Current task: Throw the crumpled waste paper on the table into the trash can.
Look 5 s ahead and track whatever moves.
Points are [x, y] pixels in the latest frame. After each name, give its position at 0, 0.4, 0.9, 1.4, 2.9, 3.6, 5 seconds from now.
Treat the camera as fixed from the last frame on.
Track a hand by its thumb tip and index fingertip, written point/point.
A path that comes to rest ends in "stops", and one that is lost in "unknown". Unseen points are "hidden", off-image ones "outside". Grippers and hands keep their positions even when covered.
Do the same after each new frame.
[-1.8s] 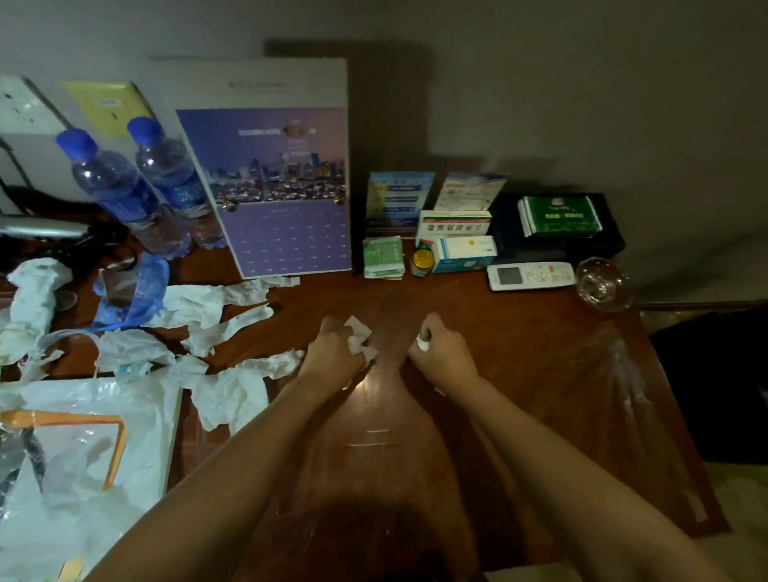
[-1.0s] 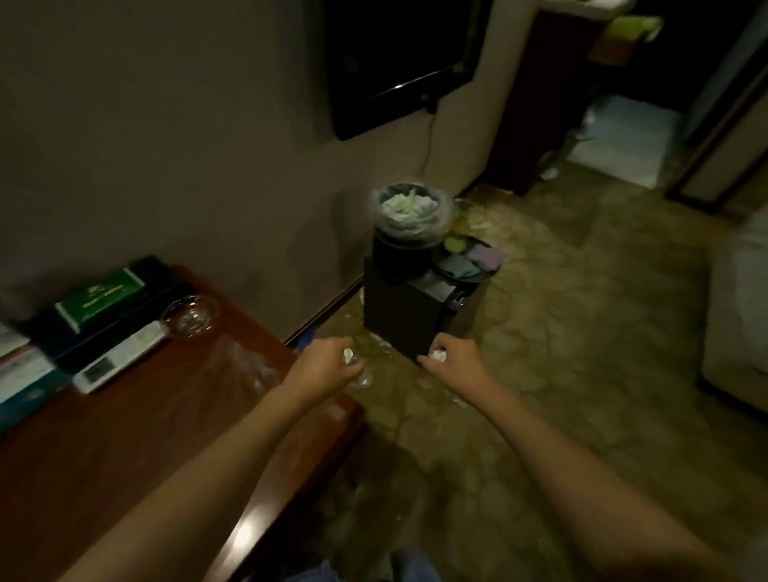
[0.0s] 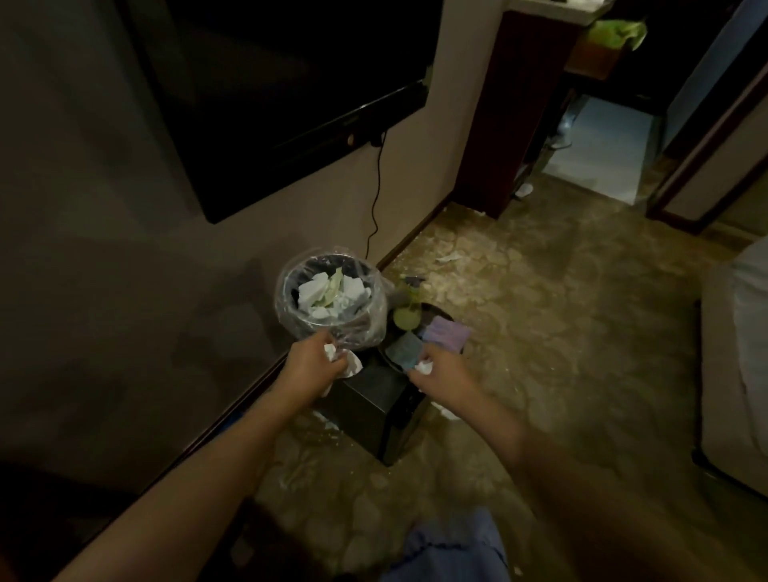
crumpled white tissue: [343, 359] [321, 282] [310, 279] [320, 290] hidden hidden hidden
crumpled white tissue: [425, 367] [385, 272] [340, 281] [342, 288] hidden hidden hidden
left hand: [345, 348]/[335, 345] [331, 281]/[323, 273] [318, 277]/[306, 275] [330, 292]/[319, 291] [206, 551]/[159, 552] unknown
right hand: [404, 364]/[414, 359] [373, 273]/[376, 269] [329, 284]/[333, 283] [336, 289]/[346, 280] [251, 431]/[226, 418] outside unknown

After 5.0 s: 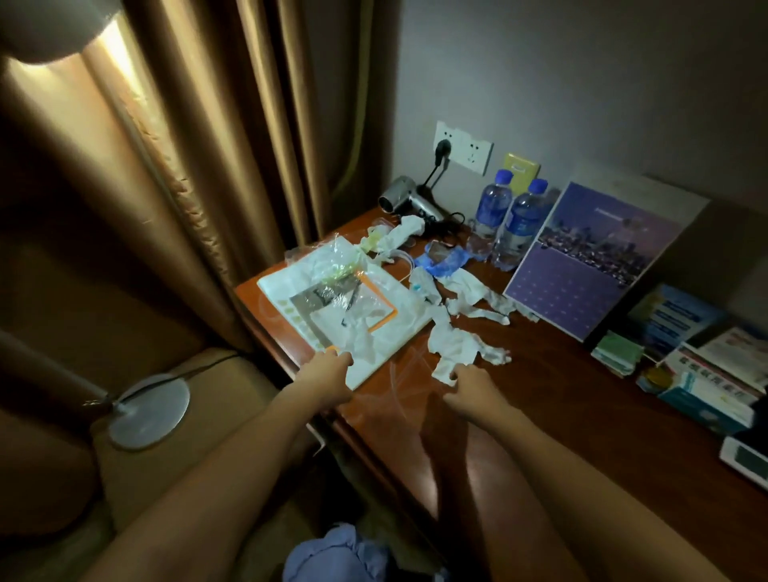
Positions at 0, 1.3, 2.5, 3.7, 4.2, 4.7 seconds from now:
bunch of white tissue scraps: [458, 348] [445, 355] [464, 320] [472, 322] [464, 326] [491, 335]
crumpled white paper scraps: [358, 340] [379, 313] [410, 284] [439, 315] [433, 302] [433, 311]
left hand: [345, 379]/[347, 352] [378, 314]/[378, 318] [393, 298]/[407, 294] [441, 325]/[443, 310] [435, 317]/[432, 322] [433, 307]/[436, 309]
right hand: [443, 388]/[448, 370] [449, 354]/[447, 343] [460, 319]/[466, 317] [474, 330]/[474, 317] [456, 346]/[467, 334] [487, 338]/[491, 328]

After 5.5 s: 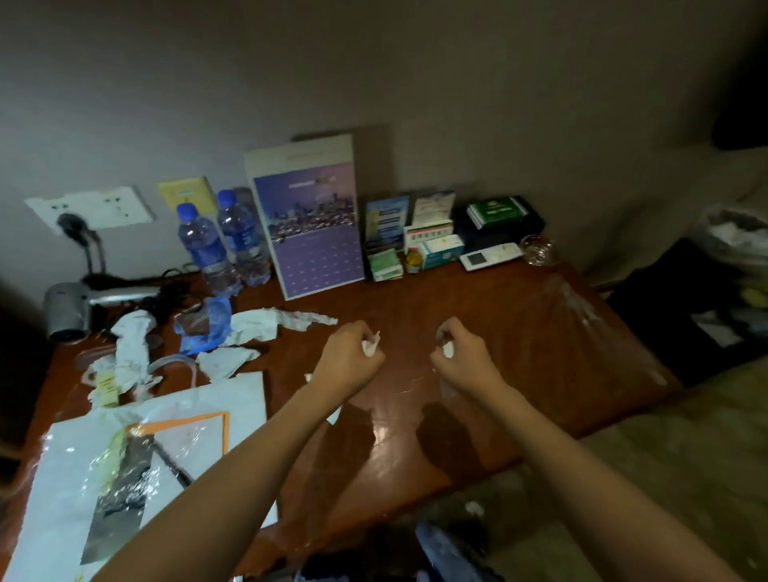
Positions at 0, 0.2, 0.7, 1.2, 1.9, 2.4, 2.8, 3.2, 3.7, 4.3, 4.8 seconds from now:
bunch of white tissue scraps: [448, 349] [559, 360] outside outside outside outside [750, 239] [751, 234] outside hidden hidden
crumpled white paper scraps: [371, 346] [471, 329] outside outside [757, 237] [752, 219] [727, 233] [724, 231] [758, 219] hidden hidden
left hand: [376, 345]/[372, 345] [474, 332]/[474, 329] outside outside [761, 237]/[759, 233] [763, 214]/[752, 214] [743, 231]/[735, 232] [734, 223]/[723, 226] [764, 197]/[749, 196] [719, 206]/[700, 200] [711, 422]/[675, 416]
right hand: [434, 349]/[435, 339] [542, 357]/[551, 355] outside outside outside [764, 224]/outside [753, 233]/[751, 239] [748, 219]/[747, 235] outside [732, 209]/[718, 203] [702, 380]/[668, 369]

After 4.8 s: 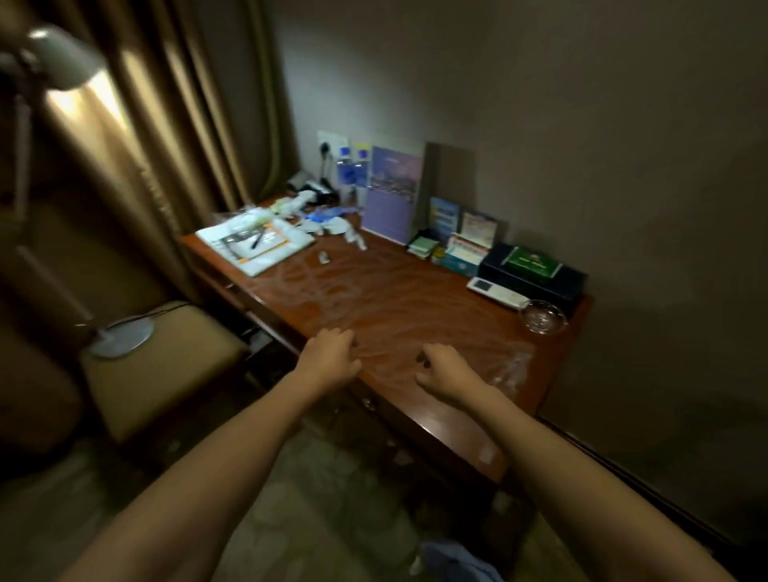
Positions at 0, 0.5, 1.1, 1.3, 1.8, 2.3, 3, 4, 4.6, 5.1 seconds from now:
clear and yellow plastic wrapper: [240, 224] [240, 224] [240, 224] [240, 224] [240, 224] [253, 216] [258, 224] [256, 215] [268, 204] [272, 210]
left hand: [363, 352]/[357, 337] [253, 330]/[250, 321] [245, 253]/[246, 252] [247, 245]/[249, 240] [246, 224]/[244, 203] [258, 229]/[257, 214] [254, 228]/[249, 225] [250, 203]/[245, 211] [271, 199]/[267, 196] [276, 206]/[277, 207]
right hand: [415, 367]/[416, 353] [309, 321]/[310, 311] [302, 258]/[305, 254] [303, 249]/[308, 245] [306, 253]/[317, 247] [313, 248]/[321, 244] [311, 250]/[316, 247] [316, 223]/[323, 221] [316, 233]/[315, 230] [336, 224]/[351, 232]

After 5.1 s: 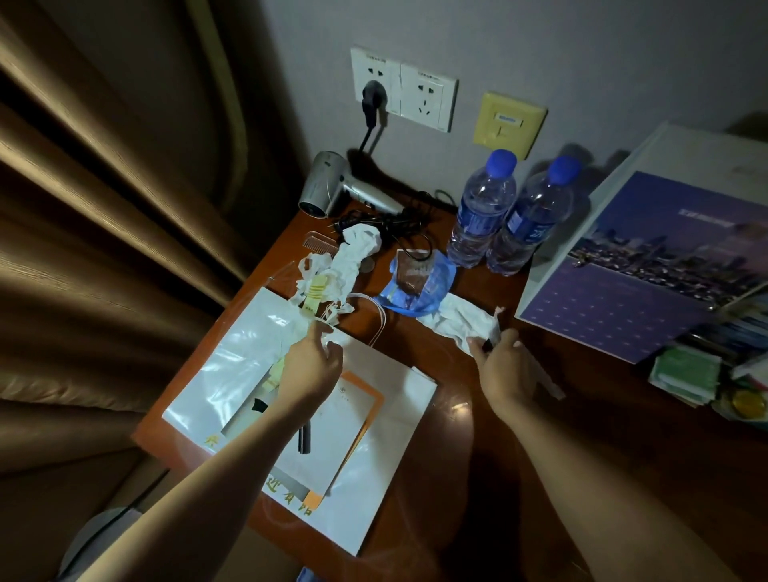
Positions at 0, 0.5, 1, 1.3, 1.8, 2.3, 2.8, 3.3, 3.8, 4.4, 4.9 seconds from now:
clear and yellow plastic wrapper: [313, 330] [308, 333] [300, 343] [300, 344] [305, 339] [302, 348] [289, 338] [307, 350] [304, 365] [281, 362] [299, 390]
bunch of long white tissues: [468, 323] [477, 331] [450, 331] [443, 346] [416, 367] [434, 343] [435, 347] [421, 321] [425, 336] [458, 324] [445, 352]
blue plastic wrapper: [416, 283] [416, 283] [416, 283] [416, 283] [416, 283] [416, 283] [416, 283] [409, 279] [431, 297] [440, 288] [419, 332]
left hand: [332, 338]/[328, 328] [319, 352]/[317, 343] [293, 362]/[294, 360] [289, 365]/[289, 363] [297, 354]/[298, 353] [293, 364]/[289, 350] [278, 346]/[277, 353] [276, 343]/[285, 352] [284, 342]/[281, 349] [238, 370]/[257, 345] [273, 402]/[295, 388]
right hand: [470, 335]/[503, 345] [506, 355]/[515, 367] [463, 325]/[468, 315] [442, 346]/[463, 336] [411, 361]/[423, 356] [428, 321]/[438, 339] [429, 330]/[435, 338] [408, 306]/[421, 283] [416, 329]/[423, 322] [456, 317]/[458, 305] [448, 356]/[440, 340]

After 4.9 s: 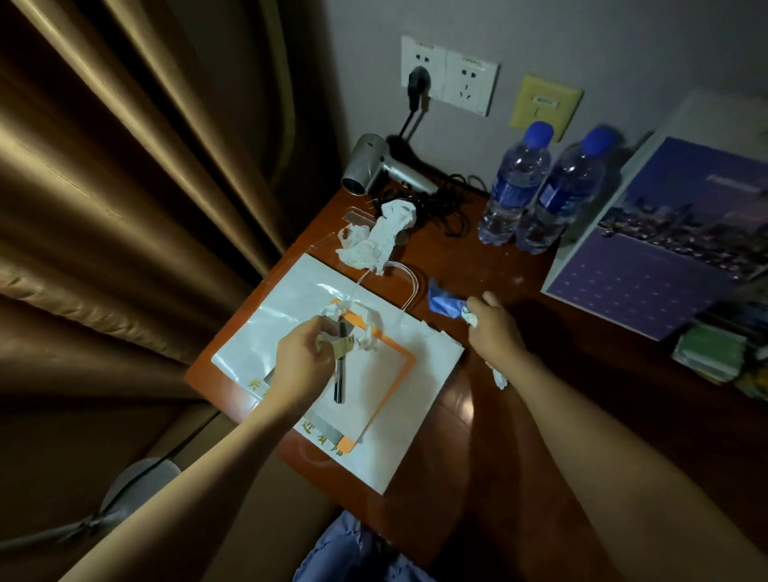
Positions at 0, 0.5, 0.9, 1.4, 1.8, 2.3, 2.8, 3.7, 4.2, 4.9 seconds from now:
clear and yellow plastic wrapper: [337, 341] [404, 375] outside hidden hidden hidden hidden outside outside hidden
bunch of long white tissues: [472, 320] [570, 401] outside hidden hidden hidden hidden outside outside hidden
blue plastic wrapper: [448, 301] [541, 430] outside hidden hidden hidden hidden outside outside hidden
left hand: [318, 341]/[339, 330] [397, 361]/[430, 353] outside unknown
right hand: [475, 321]/[468, 307] [561, 395]/[569, 408] outside unknown

